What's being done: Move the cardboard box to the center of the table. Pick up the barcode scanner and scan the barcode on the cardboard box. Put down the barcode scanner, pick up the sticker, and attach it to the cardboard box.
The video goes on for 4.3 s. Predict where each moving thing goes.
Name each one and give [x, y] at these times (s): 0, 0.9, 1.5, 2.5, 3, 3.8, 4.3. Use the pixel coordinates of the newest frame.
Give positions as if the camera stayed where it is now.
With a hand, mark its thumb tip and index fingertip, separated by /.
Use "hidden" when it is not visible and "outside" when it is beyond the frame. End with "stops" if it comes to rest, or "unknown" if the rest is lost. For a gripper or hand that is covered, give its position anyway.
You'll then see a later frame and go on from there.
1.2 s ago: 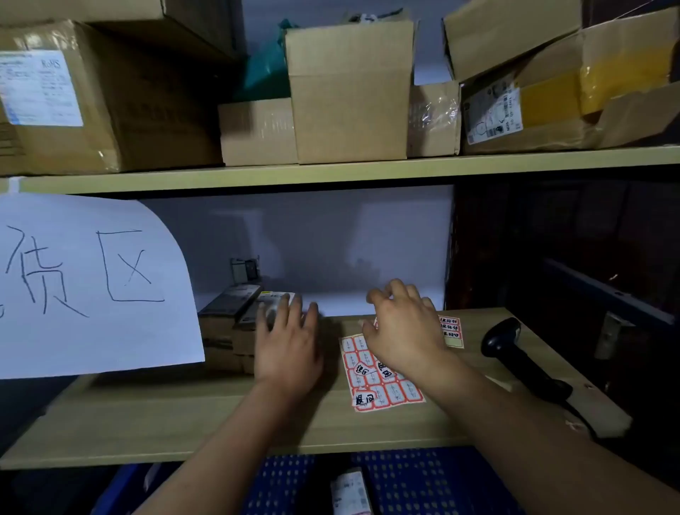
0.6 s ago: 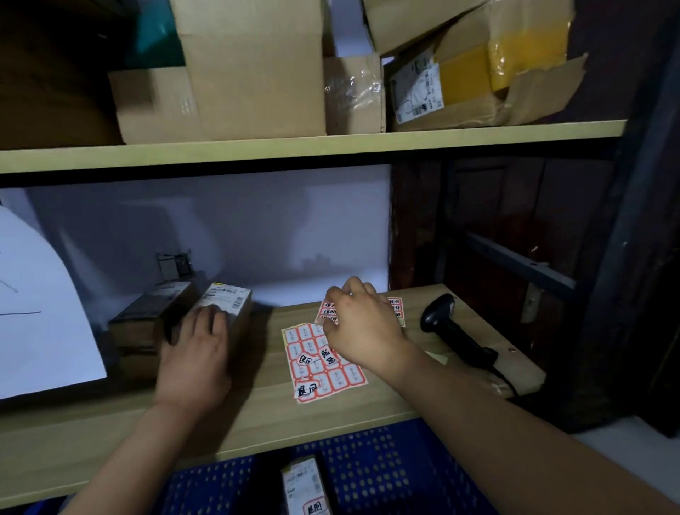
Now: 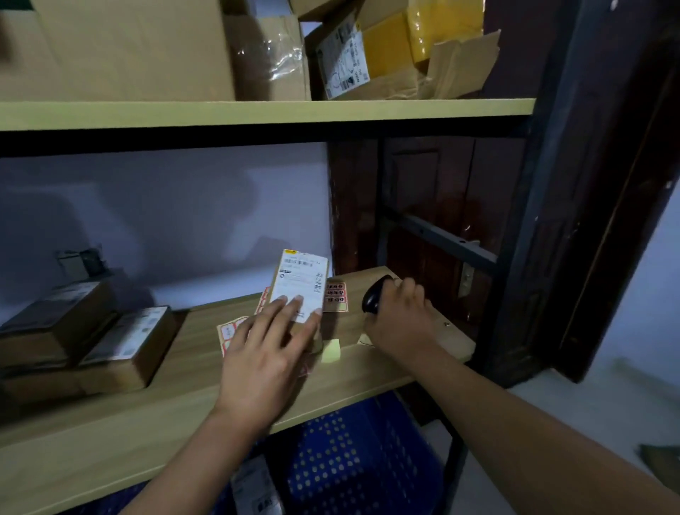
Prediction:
small cardboard box with white shipping label: [297, 289] [248, 271] [229, 279] [227, 285] [228, 285] [216, 286] [223, 301]
black handheld barcode scanner: [380, 298] [294, 271] [263, 284] [257, 292] [249, 290] [338, 287] [372, 309]
left hand: [302, 358]/[308, 313] [264, 336]/[265, 296] [234, 345]/[246, 305] [233, 355]/[245, 314] [234, 353]/[246, 315] [229, 351]/[231, 308] [239, 365]/[236, 318]
right hand: [372, 314]/[389, 290] [287, 261]/[292, 266] [262, 270]/[268, 276] [265, 277]/[266, 281] [261, 273]/[265, 273] [346, 310]/[352, 287] [368, 322]/[381, 291]

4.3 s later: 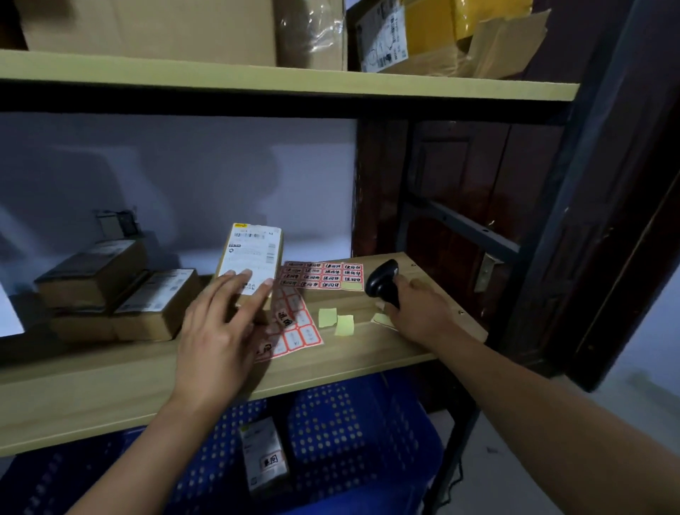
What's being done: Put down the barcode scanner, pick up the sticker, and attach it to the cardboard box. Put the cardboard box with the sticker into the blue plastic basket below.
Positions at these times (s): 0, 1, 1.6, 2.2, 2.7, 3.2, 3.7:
small cardboard box with white shipping label: [249, 265] [200, 294] [220, 278] [212, 270] [219, 276] [239, 411] [260, 452]
black handheld barcode scanner: [389, 287] [374, 298] stops
red-bordered sticker with black characters: [284, 317] [280, 313] [212, 287] [202, 286] [218, 293] [224, 419] [260, 438]
left hand: [259, 326]/[260, 283] [215, 350]/[213, 309] [243, 342]/[226, 302] [218, 333]/[202, 289] [229, 333]/[205, 289] [256, 498]/[232, 426] [248, 492]/[255, 424]
right hand: [383, 302]/[398, 274] [292, 309]/[289, 309] [242, 281]/[219, 276] [206, 287]/[256, 241] [226, 310]/[256, 250] [248, 437]/[266, 328] [267, 441]/[273, 403]

